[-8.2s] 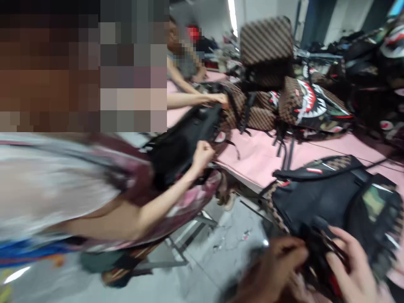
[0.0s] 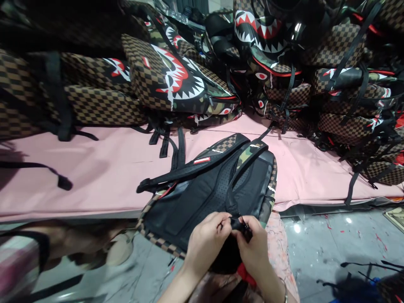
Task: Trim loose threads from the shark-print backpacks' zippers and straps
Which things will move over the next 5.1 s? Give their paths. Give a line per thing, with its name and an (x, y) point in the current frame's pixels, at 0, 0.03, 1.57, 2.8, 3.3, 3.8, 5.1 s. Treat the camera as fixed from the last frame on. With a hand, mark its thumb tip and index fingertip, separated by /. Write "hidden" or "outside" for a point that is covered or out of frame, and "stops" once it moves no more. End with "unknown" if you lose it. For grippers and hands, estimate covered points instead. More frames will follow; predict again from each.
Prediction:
thread snips with red ribbon: (245, 229) (246, 228) (244, 218) hidden hidden (234, 243) (242, 227)
left hand: (227, 220)/(232, 221) (227, 220)/(233, 222) (232, 226)/(227, 240) (232, 222)/(238, 230) (225, 232)/(230, 239) (221, 238)/(227, 240) (223, 219)/(228, 224)
right hand: (238, 233)/(236, 226) (239, 233)/(237, 225) (238, 215)/(238, 227) (209, 215)/(206, 193) (222, 230)/(214, 217) (238, 235)/(231, 234) (253, 230)/(247, 220)

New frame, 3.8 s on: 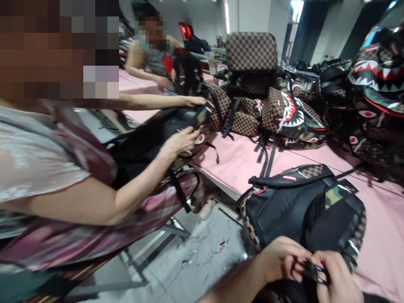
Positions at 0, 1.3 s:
checkered shark-print backpack: (302, 219) (299, 211)
thread snips with red ribbon: (316, 271) (328, 260)
left hand: (309, 255)/(312, 262) (305, 237)/(310, 245)
right hand: (322, 266)/(312, 258) (342, 274)/(334, 257)

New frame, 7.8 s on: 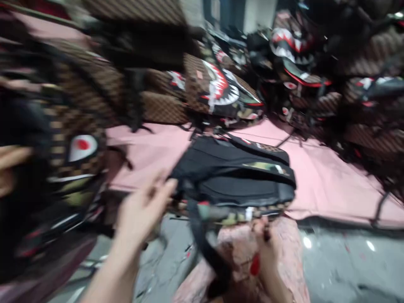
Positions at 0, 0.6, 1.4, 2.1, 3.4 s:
thread snips with red ribbon: (266, 230) (281, 239) (277, 225) (274, 222) (269, 222)
right hand: (263, 224)/(262, 225) (278, 243)/(275, 239) (276, 226)/(273, 224) (273, 224)/(270, 221) (270, 223)/(267, 222)

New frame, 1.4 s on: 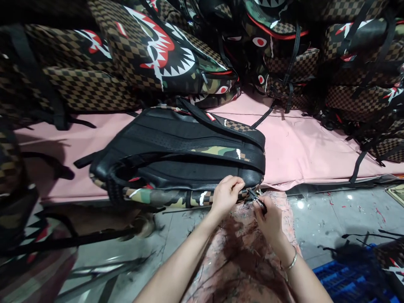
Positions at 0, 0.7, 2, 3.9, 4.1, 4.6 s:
checkered shark-print backpack: (180, 157) (180, 157) (181, 158) (180, 126) (179, 130) (52, 178)
thread snips with red ribbon: (259, 202) (255, 200) (250, 200) (321, 184) (308, 164) hidden
left hand: (242, 183)/(243, 188) (240, 182)/(239, 187) (231, 187)/(233, 192) (131, 144)/(128, 126) (102, 160)/(98, 137) unknown
right hand: (257, 203)/(255, 202) (254, 202)/(252, 200) (250, 202)/(248, 201) (320, 192)/(315, 177) (317, 178)/(307, 160) unknown

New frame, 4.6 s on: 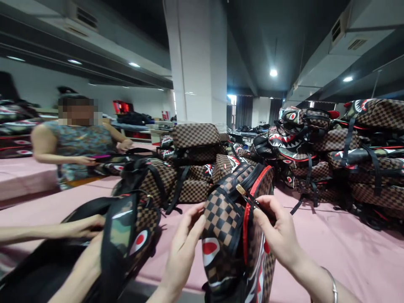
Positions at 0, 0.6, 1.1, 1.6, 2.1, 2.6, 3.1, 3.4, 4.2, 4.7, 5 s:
checkered shark-print backpack: (240, 236) (247, 237) (251, 233) (256, 236) (249, 225) (262, 243) (262, 249) (259, 251) (257, 253) (255, 252) (255, 249)
thread snips with red ribbon: (254, 203) (248, 207) (255, 207) (307, 191) (295, 265) (301, 217) (293, 203) (291, 199) (285, 221) (283, 218) (309, 215)
left hand: (204, 218)/(205, 207) (235, 195)/(234, 201) (232, 186)/(235, 197) (270, 203)/(264, 199) (231, 168)/(236, 164) (247, 189)/(268, 178) (258, 201)/(260, 212) (265, 218)/(264, 215) (266, 209)/(266, 213) (265, 211)/(265, 215) (257, 191)/(254, 211)
right hand: (256, 212)/(254, 206) (254, 217)/(251, 214) (259, 217)/(259, 216) (309, 200)/(304, 192) (292, 256)/(283, 257) (290, 219)/(290, 207) (286, 215)/(284, 208) (291, 206)/(287, 205) (290, 222)/(291, 223) (289, 222)/(290, 226) (300, 215)/(298, 210)

